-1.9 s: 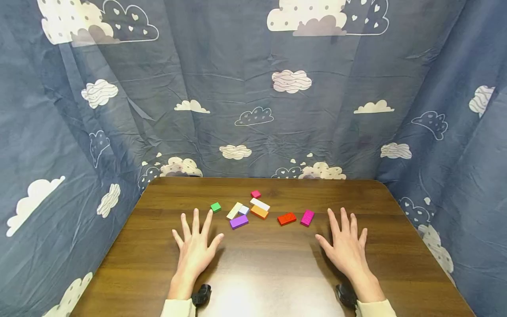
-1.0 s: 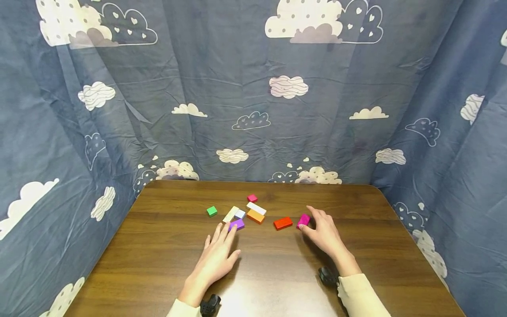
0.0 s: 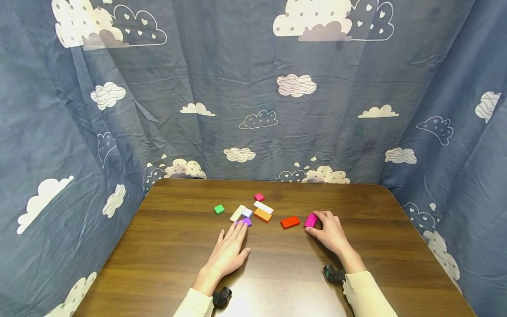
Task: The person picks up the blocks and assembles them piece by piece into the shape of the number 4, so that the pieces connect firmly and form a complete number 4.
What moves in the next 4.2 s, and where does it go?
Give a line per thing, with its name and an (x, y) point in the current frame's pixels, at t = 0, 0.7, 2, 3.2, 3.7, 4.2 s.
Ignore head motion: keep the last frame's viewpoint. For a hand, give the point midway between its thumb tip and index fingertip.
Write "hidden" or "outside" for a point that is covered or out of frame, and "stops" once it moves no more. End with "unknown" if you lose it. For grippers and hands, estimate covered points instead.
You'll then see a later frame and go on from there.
long magenta block: (311, 221) (311, 221) (307, 221) (280, 247) (276, 255) (273, 260)
right hand: (316, 219) (317, 220) (313, 221) (286, 246) (281, 254) (278, 259)

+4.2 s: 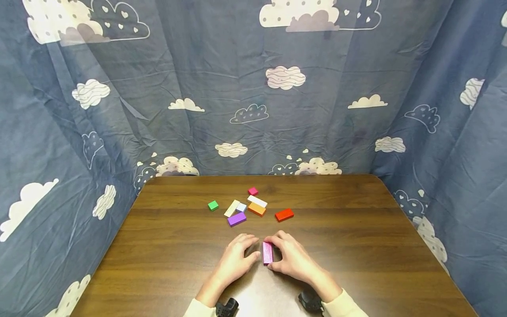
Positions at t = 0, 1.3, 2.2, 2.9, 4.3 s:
left hand: (266, 244) (270, 253) stops
right hand: (273, 252) (274, 258) (276, 256) (282, 226) (288, 217)

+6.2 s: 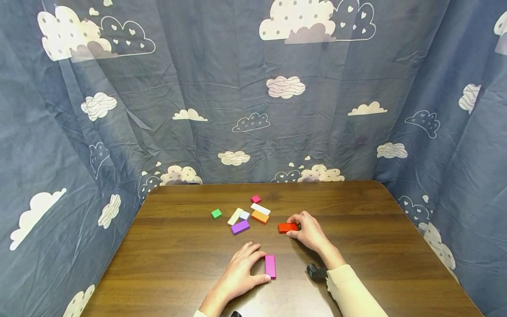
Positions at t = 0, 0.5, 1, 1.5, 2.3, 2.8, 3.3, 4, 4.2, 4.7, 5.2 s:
long red block: (288, 227) (288, 227) (288, 222) (286, 223) (276, 229) (272, 240) (270, 241) stops
right hand: (294, 228) (295, 229) (293, 222) (293, 218) (284, 224) (279, 233) (276, 234) (275, 242) stops

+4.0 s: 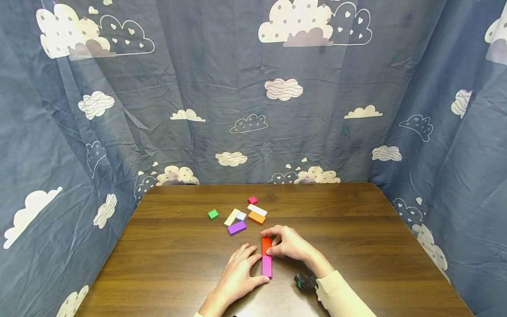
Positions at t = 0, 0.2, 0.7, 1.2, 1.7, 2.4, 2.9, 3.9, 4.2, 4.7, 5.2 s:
right hand: (272, 243) (272, 244) (272, 244) (273, 244) (273, 245) (273, 245) (274, 244) (273, 210) (269, 203) (264, 197) (262, 196)

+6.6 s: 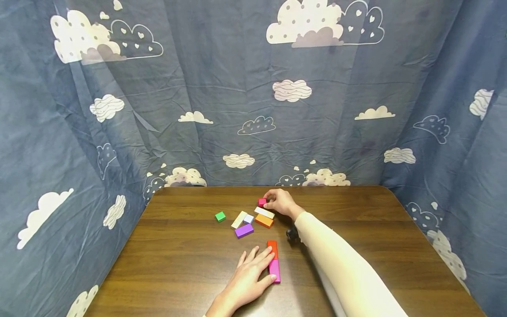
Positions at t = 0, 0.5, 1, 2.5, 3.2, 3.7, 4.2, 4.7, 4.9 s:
small pink square block: (262, 203) (264, 198) (263, 199) (274, 228) (275, 234) stops
right hand: (272, 202) (272, 199) (273, 199) (283, 228) (284, 233) stops

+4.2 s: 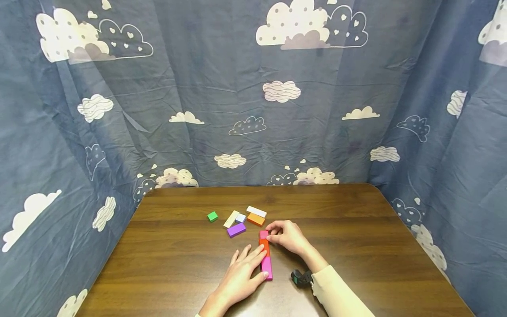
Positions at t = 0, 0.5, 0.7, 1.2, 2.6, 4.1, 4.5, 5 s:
left hand: (274, 260) (274, 261) (274, 260) (273, 260) (273, 260) (244, 227) stops

